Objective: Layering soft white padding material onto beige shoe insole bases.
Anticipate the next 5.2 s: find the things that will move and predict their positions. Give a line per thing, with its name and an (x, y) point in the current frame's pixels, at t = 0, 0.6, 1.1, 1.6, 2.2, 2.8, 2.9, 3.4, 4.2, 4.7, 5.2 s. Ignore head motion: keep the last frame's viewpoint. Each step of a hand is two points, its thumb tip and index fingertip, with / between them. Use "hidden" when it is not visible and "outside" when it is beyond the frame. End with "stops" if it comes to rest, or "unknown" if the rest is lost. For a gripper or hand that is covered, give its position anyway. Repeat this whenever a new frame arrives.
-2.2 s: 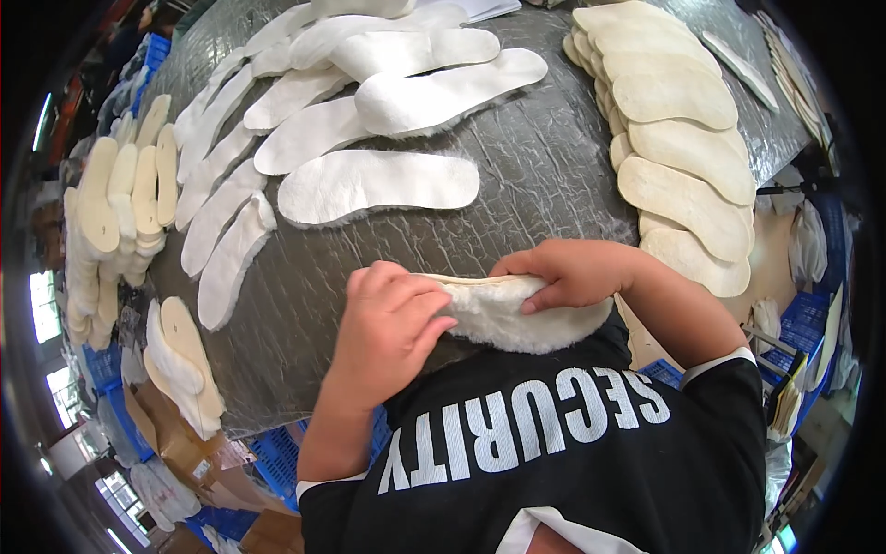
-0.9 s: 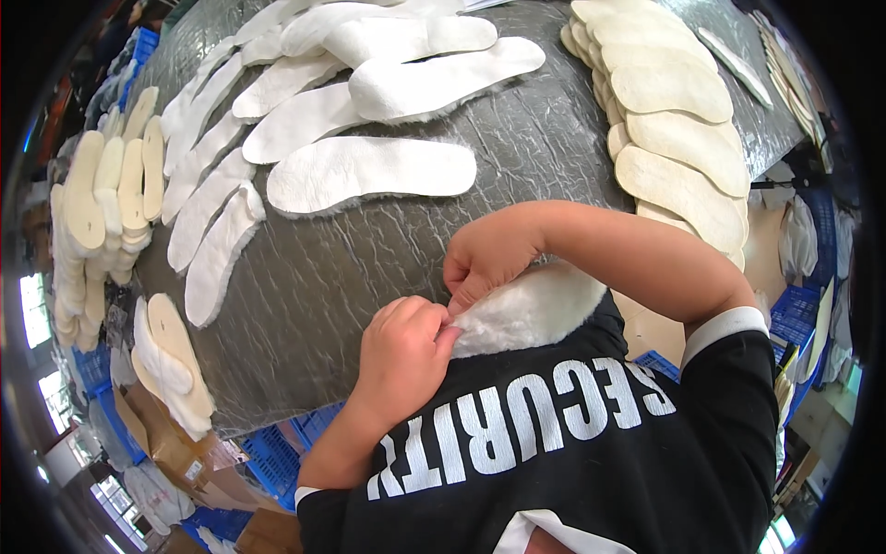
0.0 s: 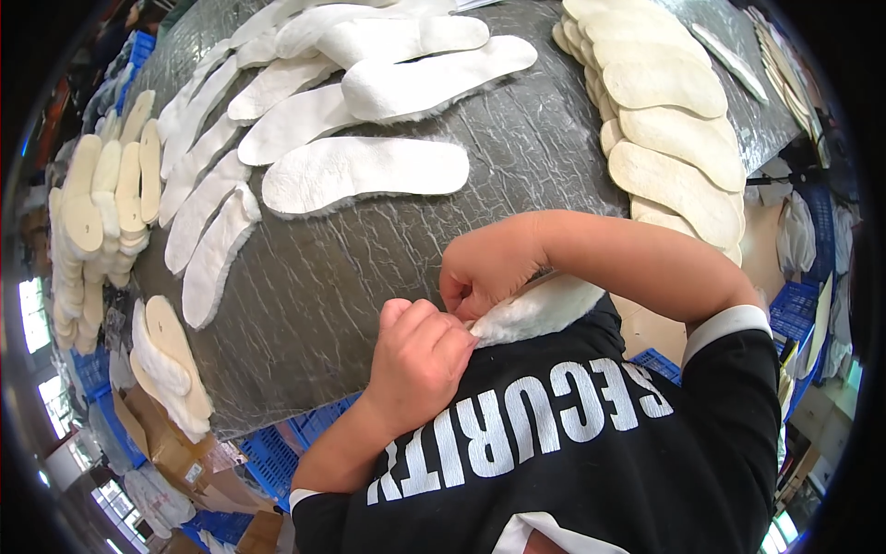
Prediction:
fluffy white padded insole with beige base: (515, 316) (512, 323) (507, 318) (511, 319) (504, 320) (508, 313) (512, 312) (524, 324) (504, 311) (503, 314) (495, 320)
left hand: (466, 344)/(464, 346) (471, 345)/(463, 351) (455, 333)/(453, 313) (461, 340)/(463, 332) (452, 326)/(445, 325) (478, 334)/(459, 318) (483, 333)/(466, 324) (499, 374)/(499, 370) (471, 316)/(460, 312) stops
right hand: (465, 328)/(471, 322) (469, 317)/(468, 312) (468, 312)/(473, 304) (469, 313)/(473, 304) (458, 309)/(463, 306) (476, 301)/(482, 314) (478, 306)/(483, 314) (473, 297)/(476, 291) (549, 347)/(495, 291) (530, 313)/(503, 297) (507, 314)/(502, 289)

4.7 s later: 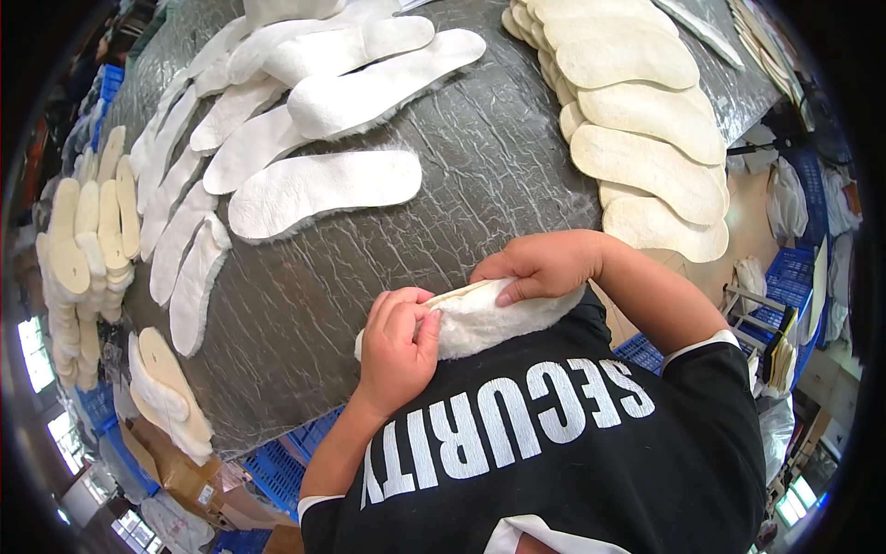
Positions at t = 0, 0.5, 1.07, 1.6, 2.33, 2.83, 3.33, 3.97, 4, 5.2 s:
fluffy white padded insole with beige base: (473, 317) (466, 323) (457, 329) (439, 334) (439, 336) (440, 345) (453, 347) (439, 280) (436, 277) (423, 244)
left hand: (434, 313)/(426, 316) (439, 316)/(426, 319) (442, 336)/(428, 322) (414, 357)/(389, 316) (394, 337)/(385, 339) (404, 340)/(391, 343) (423, 343)/(414, 329) (380, 314)/(356, 288) (382, 308)/(349, 275) (411, 295)/(392, 259)
right hand: (500, 314)/(474, 299) (478, 317)/(471, 291) (464, 319)/(464, 303) (469, 319)/(469, 307) (474, 315)/(474, 302) (457, 337)/(456, 315) (450, 336)/(455, 306) (475, 269)/(474, 230) (472, 257)/(471, 212) (468, 259)/(453, 234)

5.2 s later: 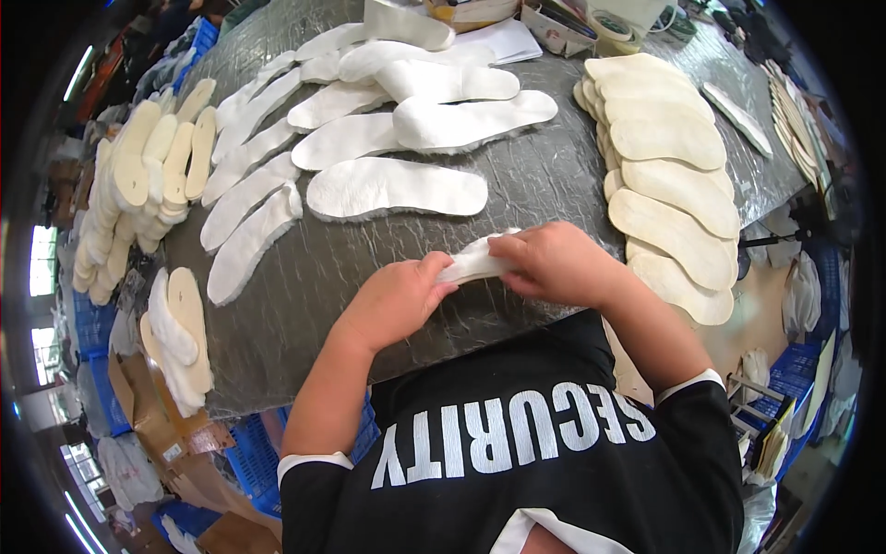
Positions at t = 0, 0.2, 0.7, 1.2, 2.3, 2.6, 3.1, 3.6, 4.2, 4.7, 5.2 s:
fluffy white padded insole with beige base: (475, 262) (475, 248) (493, 278) (493, 279) (459, 334) (436, 320) (360, 339) (153, 366) (150, 368) (145, 369) (145, 358)
left hand: (454, 303)/(443, 270) (454, 266)/(447, 250) (462, 273)/(455, 266) (436, 289)/(448, 301) (486, 320)/(492, 328) (419, 315)/(423, 286) (383, 322)/(381, 301) (163, 400)/(163, 395) (203, 351)/(193, 337) (205, 365)/(189, 360) (206, 328)/(182, 317)
right hand: (510, 282)/(502, 259) (505, 254)/(507, 239) (492, 258)/(494, 244) (523, 273)/(503, 186) (474, 296)/(478, 284) (485, 281)/(479, 253) (612, 219)/(575, 204) (552, 249)/(541, 249) (560, 257)/(560, 262) (561, 259)/(561, 263) (532, 250)/(532, 233)

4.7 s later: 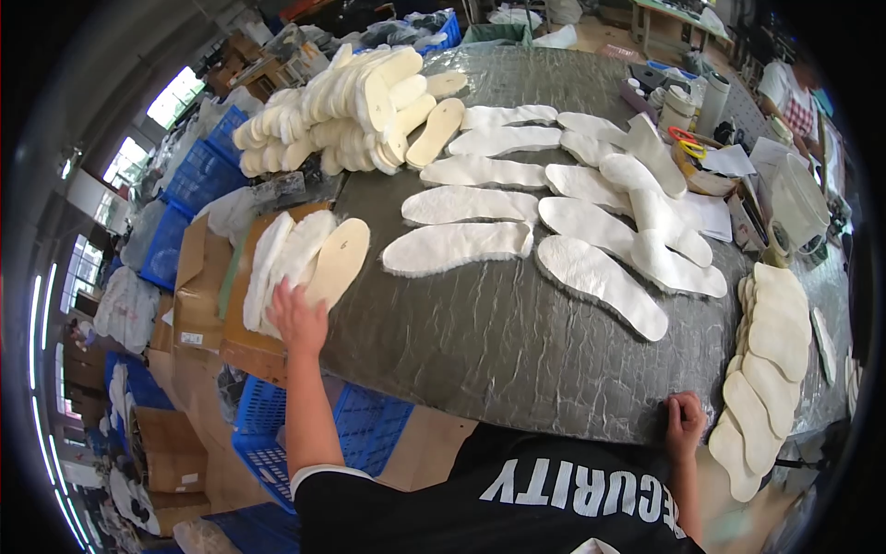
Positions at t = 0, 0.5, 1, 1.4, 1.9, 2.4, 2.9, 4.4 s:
soft white padding piece: (601, 283) (601, 283) (598, 337) (575, 352) (606, 365) (654, 358) hidden (633, 389)
beige insole base marked 6: (750, 418) (750, 418) (750, 418) (750, 418) (750, 418) (736, 404) (748, 320) (618, 359)
beige insole base: (732, 461) (732, 461) (732, 461) (732, 461) (703, 451) (708, 458) (694, 439) (727, 452)
left hand: (308, 308)/(295, 292) (332, 278)/(316, 252) (544, 319)/(539, 308) (563, 312)/(576, 308) (619, 325)/(634, 316) (730, 455)/(739, 443) (740, 290)/(746, 295) (565, 405)/(569, 365)
right hand: (671, 401)/(669, 405) (660, 385)/(668, 373) (570, 438)/(565, 416) (651, 432)/(657, 425) (739, 478)/(748, 485) (741, 468)/(743, 466) (735, 469)/(738, 466) (656, 397)/(667, 372)

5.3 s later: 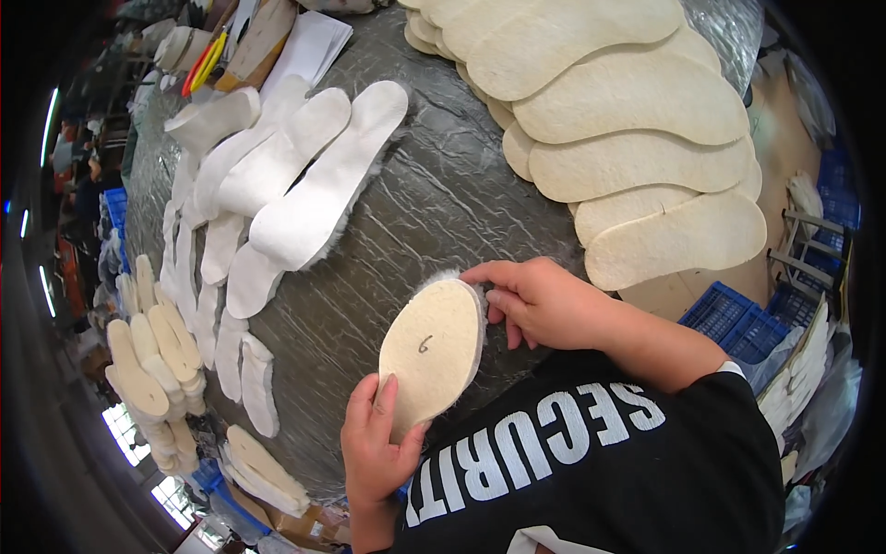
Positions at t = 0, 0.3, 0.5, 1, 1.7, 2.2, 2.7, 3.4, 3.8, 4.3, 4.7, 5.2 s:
soft white padding piece: (475, 339) (477, 340) (476, 341) (478, 335) (451, 271) (449, 267) (403, 352) (397, 378) (362, 385) (378, 381) (371, 389) (371, 391)
beige insole base marked 6: (429, 352) (430, 351) (431, 350) (433, 347) (436, 343) (438, 334) (439, 364) (435, 386) (424, 365) (428, 369) (438, 355) (442, 347)
left hand: (422, 425)/(392, 382) (421, 424)/(392, 380) (421, 423)/(392, 378) (420, 423)/(395, 376) (437, 414)/(402, 368) (441, 407)/(405, 361) (447, 423)/(407, 374) (398, 418)/(385, 398) (372, 404)/(368, 389) (385, 369)/(395, 367) (379, 377)/(388, 373) (379, 380)/(390, 373)
right hand: (494, 300)/(465, 284) (493, 301)/(466, 284) (492, 302)/(465, 284) (493, 300)/(463, 282) (493, 297)/(464, 277) (488, 305)/(466, 260) (494, 374)/(407, 343) (498, 382)/(418, 343) (402, 401)/(370, 371) (392, 378)/(392, 370) (393, 363)/(393, 354) (396, 355)/(397, 347)

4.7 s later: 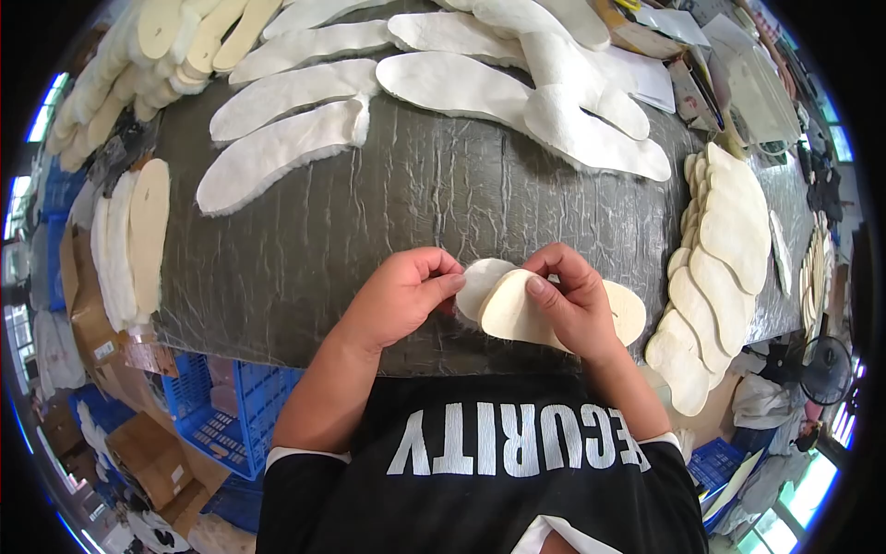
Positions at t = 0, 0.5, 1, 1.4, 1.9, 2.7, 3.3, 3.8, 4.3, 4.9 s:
soft white padding piece: (479, 284) (483, 286) (485, 298) (485, 299) (493, 269) (511, 275) (533, 332) (532, 375) (529, 386) (527, 358)
beige insole base marked 6: (554, 310) (555, 308) (559, 307) (561, 307) (559, 306) (528, 310) (544, 306) (538, 360) (537, 371) hidden
left hand: (460, 278)/(465, 283) (475, 282)/(483, 285) (481, 281)/(489, 286) (480, 284)/(484, 292) (488, 286)/(483, 288) (428, 277)/(429, 271) (494, 313)/(480, 249) (502, 365)/(496, 311) (530, 394)/(525, 343) (505, 345)/(471, 321)
right hand: (524, 284)/(524, 276) (524, 280)/(528, 274) (523, 278)/(527, 271) (520, 274)/(526, 268) (522, 275)/(528, 272) (526, 300)/(528, 276) (514, 265)/(494, 275) (473, 334)/(462, 347) (459, 345)/(451, 356) (512, 337)/(507, 328)

